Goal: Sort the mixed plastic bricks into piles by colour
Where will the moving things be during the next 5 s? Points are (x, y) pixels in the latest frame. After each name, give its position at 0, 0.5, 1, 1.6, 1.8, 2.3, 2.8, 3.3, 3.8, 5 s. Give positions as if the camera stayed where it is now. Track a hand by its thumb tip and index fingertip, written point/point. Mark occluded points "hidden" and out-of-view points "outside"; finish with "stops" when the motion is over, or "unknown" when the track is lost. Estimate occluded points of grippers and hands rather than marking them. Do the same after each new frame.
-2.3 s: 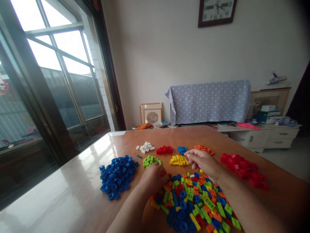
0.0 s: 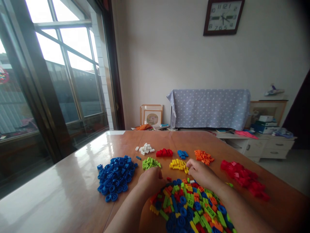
small yellow brick: (186, 171) (185, 168) (185, 169) (185, 169) (185, 169) (174, 169) (175, 167) hidden hidden hidden
left hand: (164, 182)/(160, 180) (160, 179)/(161, 177) (164, 175)/(167, 172) (164, 174)/(167, 173) (165, 172)/(169, 165) (166, 169)/(169, 161) (157, 164)/(159, 161) (164, 175)/(169, 173) (165, 176)/(169, 175) (168, 176)/(171, 176)
right hand: (191, 170)/(187, 169) (188, 170)/(183, 168) (188, 168)/(184, 165) (187, 165)/(184, 166) (188, 165)/(183, 163) (184, 176)/(175, 170) (183, 174)/(176, 169) (190, 165)/(184, 161) (204, 171)/(204, 172) (190, 169)/(185, 166)

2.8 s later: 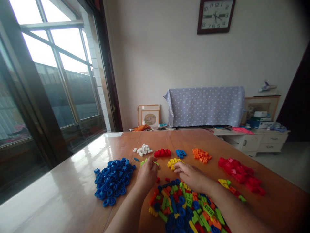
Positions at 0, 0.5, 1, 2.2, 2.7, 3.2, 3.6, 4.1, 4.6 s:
left hand: (155, 166)/(157, 162) (162, 177)/(167, 174) (163, 177)/(168, 175) (166, 177)/(169, 177) stops
right hand: (181, 174)/(174, 169) (188, 165)/(182, 161) (202, 169)/(202, 171) (188, 168)/(183, 166) (203, 164)/(201, 165) (210, 167)/(211, 172) (212, 175)/(210, 173) (212, 179)/(210, 176) (208, 176)/(208, 176)

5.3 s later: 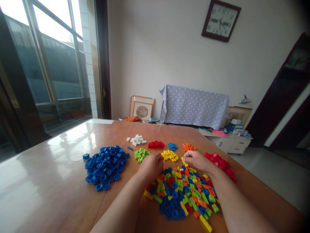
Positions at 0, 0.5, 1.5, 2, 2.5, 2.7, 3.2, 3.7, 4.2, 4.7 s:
small yellow brick: (183, 160) (175, 153) hidden hidden hidden hidden hidden hidden hidden hidden
small yellow brick: (186, 165) (186, 165) (180, 159) (169, 154) hidden hidden hidden hidden hidden hidden
small yellow brick: hidden hidden hidden hidden hidden (178, 163) (169, 161) stops
left hand: (160, 163)/(163, 163) (158, 161)/(161, 160) (151, 153)/(153, 154) (151, 153)/(153, 153) (152, 153)/(154, 154) stops
right hand: (185, 160)/(185, 161) (178, 155)/(180, 156) (181, 160)/(181, 159) (171, 156)/(169, 153) (189, 164)/(188, 164) (179, 162)/(179, 164) (172, 162)/(174, 166) (169, 162)/(173, 167) (169, 160)/(172, 163) (174, 161)/(173, 161)

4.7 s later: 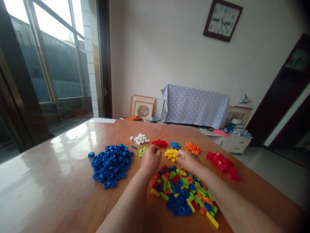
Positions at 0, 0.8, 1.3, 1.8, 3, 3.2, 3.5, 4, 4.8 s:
left hand: (158, 152)/(160, 153) (159, 152)/(161, 153) (159, 152)/(161, 153) (159, 152)/(161, 153) (160, 152)/(161, 153) (161, 152)/(162, 153) (161, 154)/(162, 154) (161, 154)/(161, 155) (162, 164)/(165, 162)
right hand: (178, 159)/(177, 159) (192, 156)/(191, 158) unknown

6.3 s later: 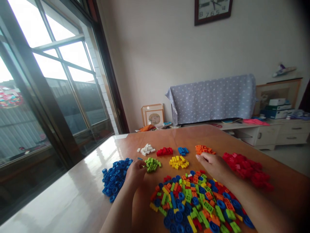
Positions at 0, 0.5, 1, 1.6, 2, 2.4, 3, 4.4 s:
left hand: (144, 169)/(145, 166) (142, 169)/(145, 165) (166, 182)/(170, 179) (170, 189)/(175, 185) (170, 188)/(175, 185) (170, 188)/(173, 185) (143, 171)/(146, 168) (142, 173)/(143, 169)

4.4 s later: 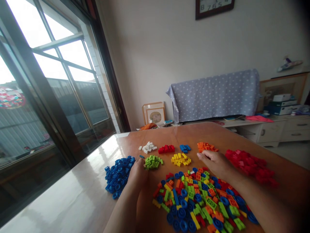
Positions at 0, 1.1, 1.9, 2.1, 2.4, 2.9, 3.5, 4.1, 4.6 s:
pile of mixed plastic bricks: (201, 199) (207, 199) (206, 196) (207, 196) (210, 198) (218, 205) (208, 201) (203, 200) (204, 199)
left hand: (144, 171)/(145, 166) (209, 204)/(208, 193) (243, 227)/(229, 193) (244, 231)/(226, 189) outside/(220, 188) (209, 205)/(202, 184) (182, 227)/(174, 188) (164, 201)/(168, 190) (168, 200)/(170, 193)
right hand: (199, 156)/(209, 163) (209, 146)/(213, 155) (214, 143)/(219, 154) (214, 143)/(218, 154) (215, 143)/(217, 154) (215, 144)/(218, 154) (213, 146)/(217, 156) (211, 146)/(215, 156) (206, 149)/(211, 158)

